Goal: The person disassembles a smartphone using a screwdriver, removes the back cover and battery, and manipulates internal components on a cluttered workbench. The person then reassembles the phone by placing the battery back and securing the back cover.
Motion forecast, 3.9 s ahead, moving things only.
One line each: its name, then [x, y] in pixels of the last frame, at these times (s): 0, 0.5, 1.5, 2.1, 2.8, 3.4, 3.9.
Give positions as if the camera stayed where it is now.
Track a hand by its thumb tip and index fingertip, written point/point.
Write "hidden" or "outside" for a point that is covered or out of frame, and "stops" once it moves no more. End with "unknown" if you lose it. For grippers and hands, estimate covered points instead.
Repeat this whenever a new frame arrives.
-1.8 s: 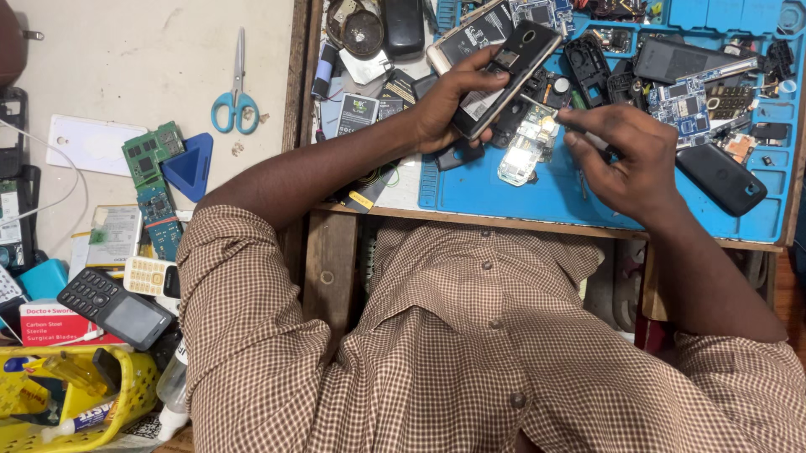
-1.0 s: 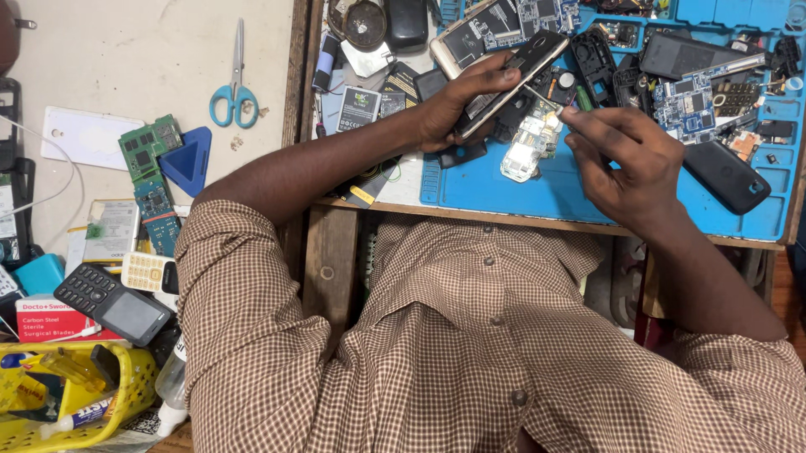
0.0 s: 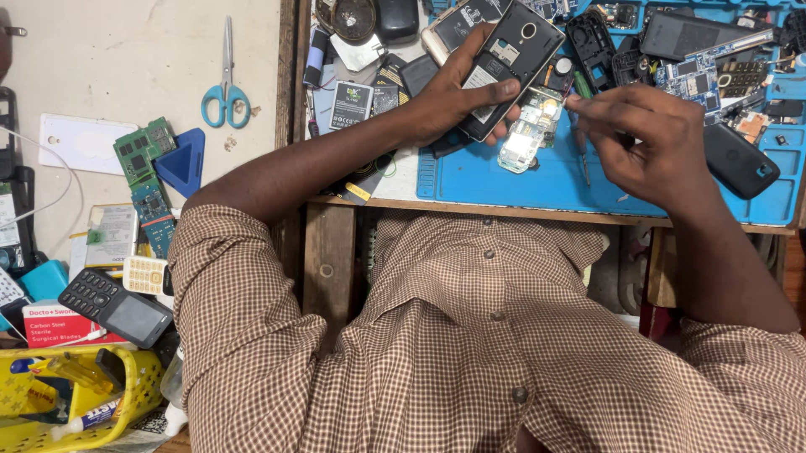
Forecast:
black and white screwdriver: [582, 111] [583, 113] [594, 114] [596, 108] [566, 128] [567, 123] [569, 131]
left hand: [513, 86]/[509, 27] [512, 78]/[525, 42] [515, 79]/[519, 34] [507, 64]/[518, 32] [511, 72]/[533, 47] [510, 66]/[515, 27] [518, 75]/[524, 24]
right hand: [590, 119]/[570, 102] [581, 121]/[574, 95] [593, 114]/[586, 96] [602, 116]/[593, 101] [566, 137]/[557, 121] [576, 138]/[559, 119] [582, 145]/[565, 129]

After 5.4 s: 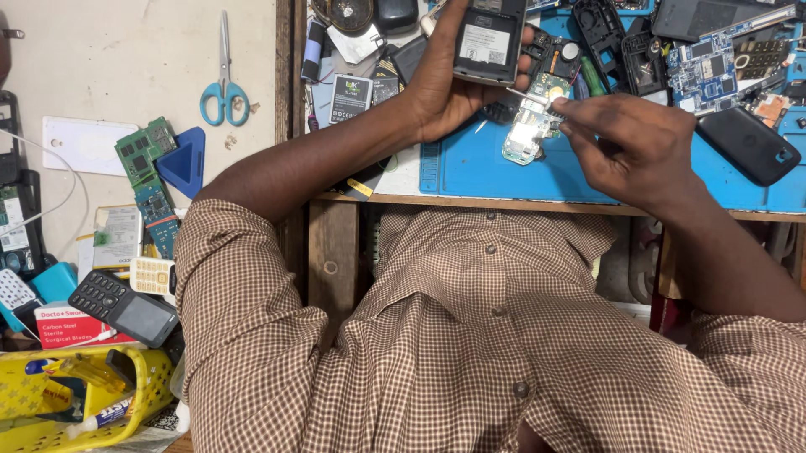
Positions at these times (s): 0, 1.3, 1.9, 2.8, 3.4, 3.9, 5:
black smartphone under repair with white label: [491, 34] [506, 23] [498, 32] [496, 34] [490, 33] [504, 61] [513, 73]
black and white screwdriver: [564, 111] [555, 114] [555, 115] [546, 124] [559, 140] [608, 116] [627, 96]
black plastic rear phone frame: [492, 25] [509, 12] [500, 22] [494, 25] [490, 23] [510, 52] [519, 63]
left hand: outside/[524, 18] outside/[543, 12] outside/[541, 3] [446, 19]/outside outside/[529, 20] outside/[568, 46] [484, 19]/[573, 47]
right hand: [566, 123]/[563, 110] [557, 122]/[552, 107] [547, 122]/[536, 112] [536, 130]/[532, 110] [558, 146]/[563, 140] [597, 120]/[611, 109] [610, 101]/[621, 83]

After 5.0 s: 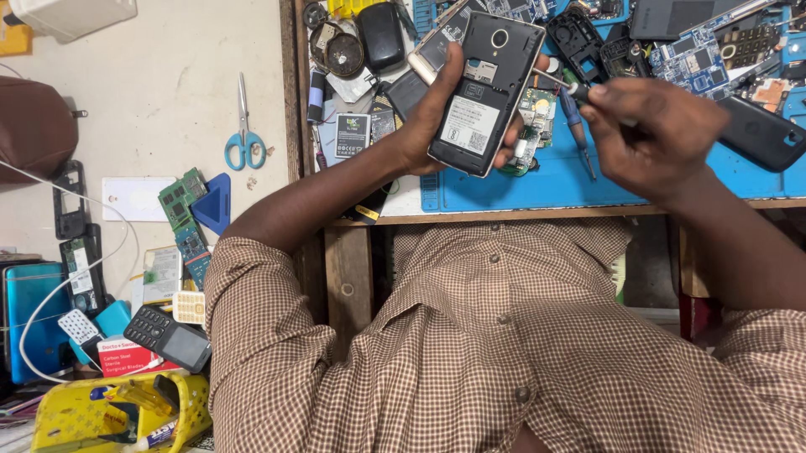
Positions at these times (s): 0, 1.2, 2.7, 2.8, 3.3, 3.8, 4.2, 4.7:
black smartphone under repair with white label: [486, 93] [475, 74] [451, 61] [452, 63] [448, 59] [491, 88] [508, 148] [516, 160]
black and white screwdriver: [594, 101] [619, 65] [599, 96] [557, 120] [561, 94] [572, 13] [650, 88] [631, 104]
black plastic rear phone frame: [490, 84] [469, 68] [506, 96] [479, 110] [467, 70] stops
left hand: [449, 52]/[541, 63] [441, 44]/[512, 81] [409, 33]/[482, 46] [412, 33]/[485, 47] [401, 27]/[479, 39] [444, 50]/[529, 91] [464, 127]/[540, 163] [448, 159]/[547, 161]
right hand: [581, 107]/[585, 89] [595, 88]/[586, 66] [584, 120]/[583, 112] [541, 143]/[536, 128] [554, 152]/[558, 115] [552, 81]/[546, 47] [617, 188]/[644, 60] [563, 164]/[602, 117]

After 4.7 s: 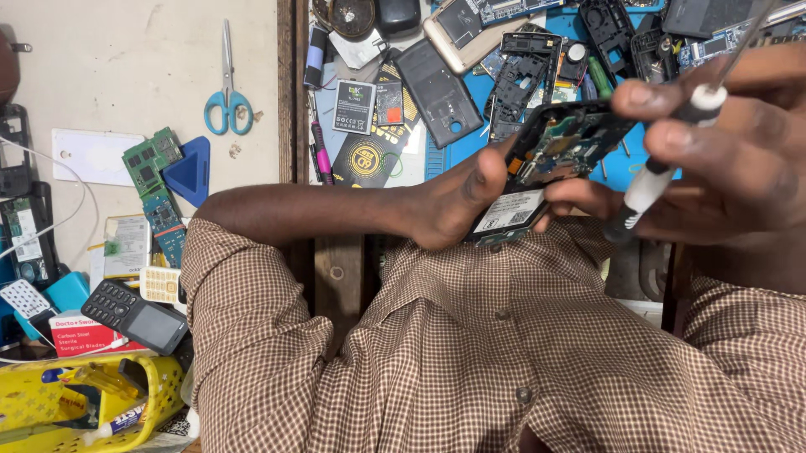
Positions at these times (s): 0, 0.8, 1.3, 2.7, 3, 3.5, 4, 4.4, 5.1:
black smartphone under repair with white label: [544, 170] [548, 157] [549, 147] [524, 104] [519, 85] [519, 80] [526, 87] [526, 83] [518, 71]
black and white screwdriver: [686, 126] [671, 128] [681, 142] [549, 52] [530, 21] [542, 9] [552, 19] [566, 27] [555, 12]
left hand: [478, 167]/[568, 167] [487, 151]/[566, 99] [492, 170]/[581, 79] [546, 109]/[563, 63] [542, 92]/[546, 39] [539, 92]/[546, 44] [551, 93]/[554, 57] [553, 85]/[544, 45] [544, 69]/[546, 38]
right hand: [589, 176]/[665, 142] [587, 180]/[639, 132] [587, 178]/[662, 129] [553, 152]/[565, 28] [656, 262]/[644, 253] [605, 236]/[614, 232] [597, 214]/[585, 215] [596, 197]/[585, 190] [640, 210]/[628, 223]

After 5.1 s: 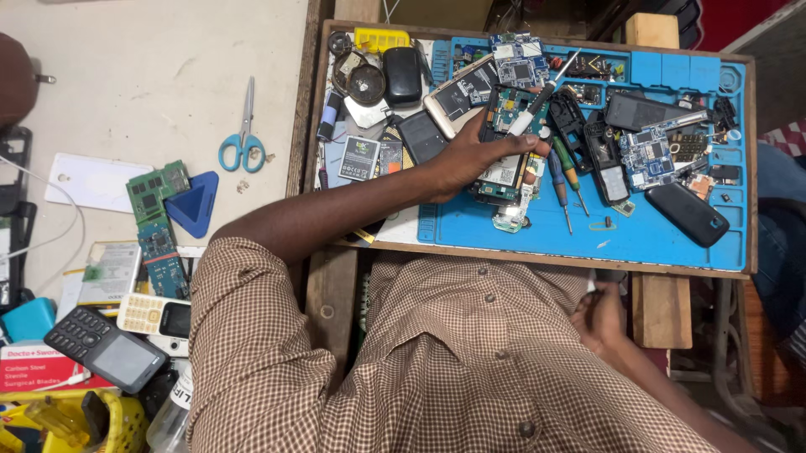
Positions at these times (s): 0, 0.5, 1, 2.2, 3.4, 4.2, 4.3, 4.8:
black smartphone under repair with white label: [509, 141] [513, 143] [514, 145] [500, 135] [492, 138] [488, 97] stops
black and white screwdriver: [539, 101] [546, 105] [551, 107] [532, 98] [554, 78] [503, 61] [506, 64] [513, 61]
smartphone with lit call screen: hidden hidden hidden [643, 181] [603, 185] [465, 245] [454, 239] [458, 226]
left hand: [532, 140]/[530, 119] [536, 142]/[534, 120] [540, 144]/[544, 126] [522, 131]/[514, 114] [508, 134]/[495, 111] [504, 86]/[509, 74] [506, 94]/[506, 74] [507, 96]/[508, 74]
right hand: [600, 273]/[590, 284] [576, 294]/[587, 287] [575, 320]/[580, 303] [577, 241]/[590, 167] [607, 229]/[556, 159] [493, 215]/[464, 224] [477, 226]/[462, 215] [459, 271]/[475, 184]

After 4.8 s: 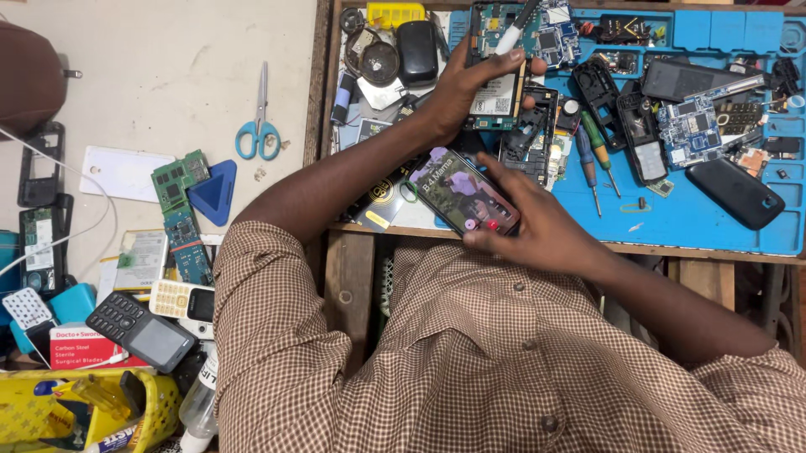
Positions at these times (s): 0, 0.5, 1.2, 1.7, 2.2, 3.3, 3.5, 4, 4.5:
black smartphone under repair with white label: [501, 65] [520, 91] [555, 145] [543, 153] [558, 156] [556, 148] [555, 150] [558, 161] [560, 171]
black and white screwdriver: [523, 19] [548, 51] [614, 118] [664, 135] [648, 144] [631, 141] [641, 139] [645, 158] [641, 172]
smartphone with lit call screen: [463, 195] [461, 208] [487, 210] stops
left hand: [515, 57]/[519, 35] [536, 93]/[545, 41] [580, 175]/[586, 87] [545, 112]/[585, 86] [539, 157]/[592, 93] [517, 97]/[593, 85] [525, 106]/[597, 89] [518, 121]/[606, 102] [519, 134]/[605, 113]
right hand: [468, 243]/[485, 154] [468, 251]/[493, 169] [621, 114]/[628, 106] [655, 153]/[666, 107] [568, 188]/[639, 106] [578, 157]/[651, 96] [580, 161]/[648, 92] [581, 182]/[629, 127] [585, 180]/[589, 162]

